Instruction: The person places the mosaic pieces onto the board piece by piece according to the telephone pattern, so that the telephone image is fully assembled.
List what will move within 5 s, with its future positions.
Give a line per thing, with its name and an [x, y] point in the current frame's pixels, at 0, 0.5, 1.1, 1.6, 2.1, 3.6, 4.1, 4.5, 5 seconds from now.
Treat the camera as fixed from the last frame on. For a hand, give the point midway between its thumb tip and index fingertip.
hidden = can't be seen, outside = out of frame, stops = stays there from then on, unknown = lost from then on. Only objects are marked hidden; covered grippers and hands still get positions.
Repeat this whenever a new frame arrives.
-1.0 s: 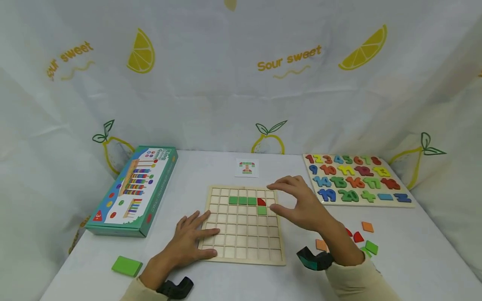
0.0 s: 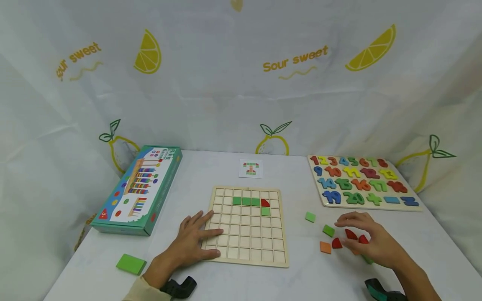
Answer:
red quarter-circle tile: [337, 243] [336, 243] [337, 242] [339, 239] [338, 218] [250, 183] [231, 190] [229, 197] [227, 199]
right hand: [343, 234] [343, 244] [340, 244] [344, 240] [343, 221] [256, 186] [236, 190] [233, 197] [232, 199]

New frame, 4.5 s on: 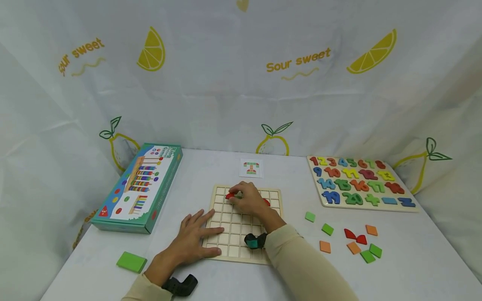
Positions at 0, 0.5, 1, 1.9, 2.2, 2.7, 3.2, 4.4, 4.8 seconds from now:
light green square tile: [310, 217] [310, 217] [310, 217] [310, 217] [310, 217] [310, 217] [310, 215] [303, 198] [282, 191]
right hand: [234, 196] [232, 198] [237, 193] [292, 188] [309, 195] [317, 204] [315, 216] [308, 202] [286, 194]

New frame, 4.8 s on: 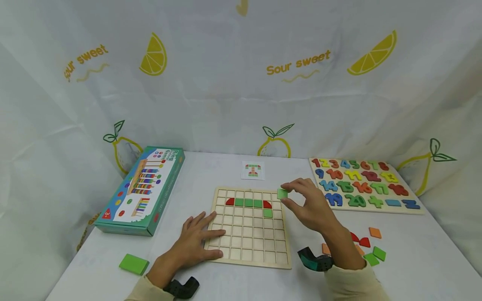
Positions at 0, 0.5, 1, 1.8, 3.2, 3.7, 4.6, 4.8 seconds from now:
light green square tile: [282, 193] [257, 190] [236, 197] [229, 208] stops
right hand: [287, 196] [261, 193] [240, 199] [233, 209] [283, 191] [330, 199] [382, 217] [384, 224]

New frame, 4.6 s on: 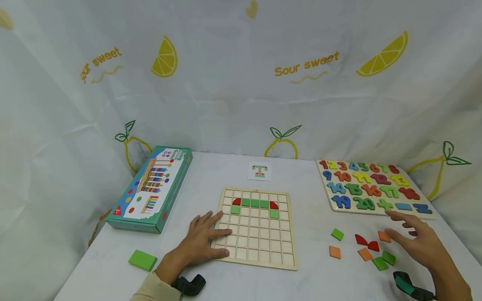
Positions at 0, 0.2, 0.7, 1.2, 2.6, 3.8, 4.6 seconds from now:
orange square tile: [384, 237] [384, 237] [384, 235] [387, 227] [321, 190] [260, 200] [255, 210]
right hand: [392, 221] [394, 228] [391, 237] [394, 229] [328, 192] [263, 202] [259, 212]

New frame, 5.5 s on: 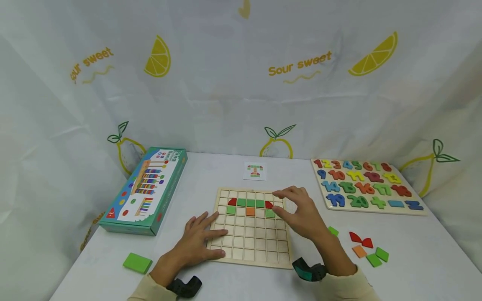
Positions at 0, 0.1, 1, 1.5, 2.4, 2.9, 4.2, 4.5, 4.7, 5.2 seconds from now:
orange square tile: [329, 250] [329, 250] [329, 250] [330, 248] [329, 228] [309, 212] [252, 213] [250, 219] stops
right hand: [278, 203] [287, 205] [332, 238] [332, 253] [332, 231] [313, 214] [256, 217] [254, 220] stops

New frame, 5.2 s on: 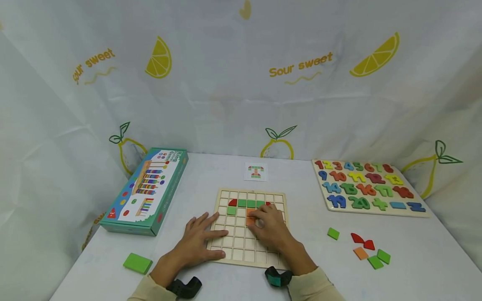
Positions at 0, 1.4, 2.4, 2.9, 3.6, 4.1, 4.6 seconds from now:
orange square tile: [361, 253] [361, 253] [361, 253] [361, 253] [360, 238] [343, 220] [302, 213]
right hand: [254, 222] [343, 222] [364, 246] [364, 256] [363, 243] [344, 223] [304, 215]

